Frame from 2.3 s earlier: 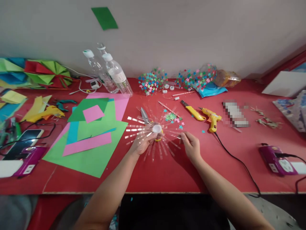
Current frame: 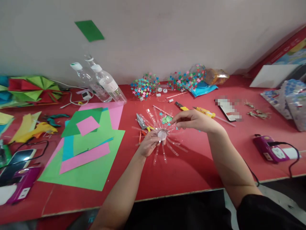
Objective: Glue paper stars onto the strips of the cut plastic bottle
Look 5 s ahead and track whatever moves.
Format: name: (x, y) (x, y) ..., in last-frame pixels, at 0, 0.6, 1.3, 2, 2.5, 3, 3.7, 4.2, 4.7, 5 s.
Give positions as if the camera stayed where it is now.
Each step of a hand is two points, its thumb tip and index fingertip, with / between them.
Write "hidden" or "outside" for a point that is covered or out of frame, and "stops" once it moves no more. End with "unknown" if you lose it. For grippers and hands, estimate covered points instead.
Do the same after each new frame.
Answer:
clear plastic bottle top cut into radiating strips: (162, 135) (159, 133) (158, 132) (157, 132) (157, 132) (156, 132) (156, 131) stops
left hand: (163, 138)/(167, 132) (159, 134)/(163, 130) (158, 134)/(162, 129) (157, 135)/(161, 128) (157, 135)/(161, 129) (156, 134)/(160, 128) (156, 134)/(159, 128) (156, 131)/(153, 126) (152, 130)/(156, 127) (153, 130)/(157, 127)
right hand: (177, 125)/(172, 124) (169, 121)/(170, 115) (170, 126)/(168, 125) (174, 125)/(173, 128) (172, 123)/(170, 127) (176, 122)/(170, 121) (172, 127)/(168, 124) (179, 113)/(178, 109) (182, 114)/(179, 113) (175, 120)/(172, 117)

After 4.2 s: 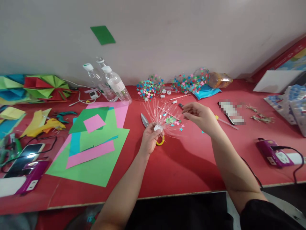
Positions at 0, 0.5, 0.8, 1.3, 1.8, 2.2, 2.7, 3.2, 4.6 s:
clear plastic bottle top cut into radiating strips: (158, 127) (158, 128) (159, 129) (160, 130) (160, 130) (159, 129) (159, 129) (159, 129) (162, 132)
left hand: (161, 130)/(158, 126) (157, 129)/(160, 126) (158, 129)/(162, 126) (159, 130)/(164, 127) (157, 130)/(162, 127) (156, 129)/(160, 128) (156, 129)/(160, 128) (157, 130)/(159, 128) (161, 132)/(162, 133)
right hand: (184, 114)/(183, 110) (186, 114)/(184, 113) (180, 119)/(177, 117) (177, 123)/(175, 117) (174, 130)/(171, 118) (170, 130)/(169, 131) (171, 129)/(170, 129) (178, 125)/(175, 128) (165, 128)/(169, 131)

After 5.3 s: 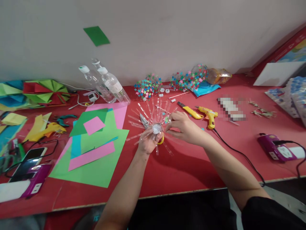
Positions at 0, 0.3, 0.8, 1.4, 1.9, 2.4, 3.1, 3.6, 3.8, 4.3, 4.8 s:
clear plastic bottle top cut into radiating strips: (156, 129) (158, 130) (157, 129) (163, 134) (161, 133) (158, 130) stops
left hand: (154, 129)/(156, 129) (156, 130)/(159, 130) (155, 130)/(159, 127) (161, 135)/(165, 132) (160, 134)/(164, 133) (156, 131)/(162, 127) (157, 131)/(159, 131) (156, 130)/(159, 131) (156, 129)/(159, 130) (156, 131)/(158, 132) (155, 131)/(159, 130)
right hand: (167, 131)/(167, 133) (167, 128)/(166, 128) (175, 126)/(175, 126) (169, 125)/(169, 127) (170, 129)/(169, 130) (177, 121)/(173, 120) (169, 128)/(160, 121) (165, 129)/(164, 131) (164, 131)/(164, 133) (166, 130)/(166, 131) (172, 126)/(169, 123)

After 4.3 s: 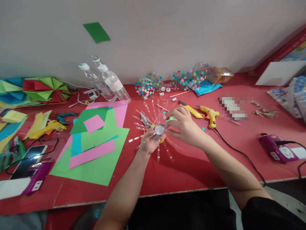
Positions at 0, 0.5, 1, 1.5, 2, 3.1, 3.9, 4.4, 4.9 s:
right hand: (166, 129)/(166, 130) (173, 125)/(170, 122) (171, 128)/(168, 128) (171, 129)/(165, 129) (171, 128)/(167, 130) (173, 125)/(168, 124) (168, 130)/(162, 127) (167, 128)/(163, 124) (167, 129)/(161, 124)

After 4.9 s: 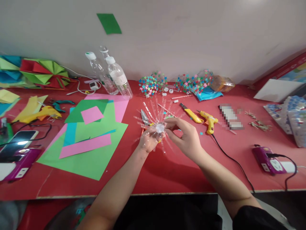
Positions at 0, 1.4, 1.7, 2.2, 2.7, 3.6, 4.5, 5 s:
right hand: (169, 129)/(164, 124) (182, 122)/(178, 125) (177, 126)/(172, 126) (175, 126)/(171, 122) (173, 130)/(170, 131) (170, 130)/(164, 130) (171, 129)/(165, 131) (173, 128)/(166, 126)

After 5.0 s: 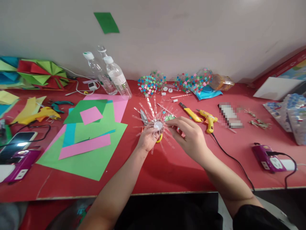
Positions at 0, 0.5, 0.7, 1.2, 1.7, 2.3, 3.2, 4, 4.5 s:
right hand: (172, 127)/(165, 126) (181, 124)/(175, 124) (177, 127)/(172, 129) (170, 129)/(166, 130) (170, 128)/(168, 125) (168, 129)/(164, 128) (166, 132)/(160, 131) (168, 130)/(162, 132) (170, 130)/(163, 130)

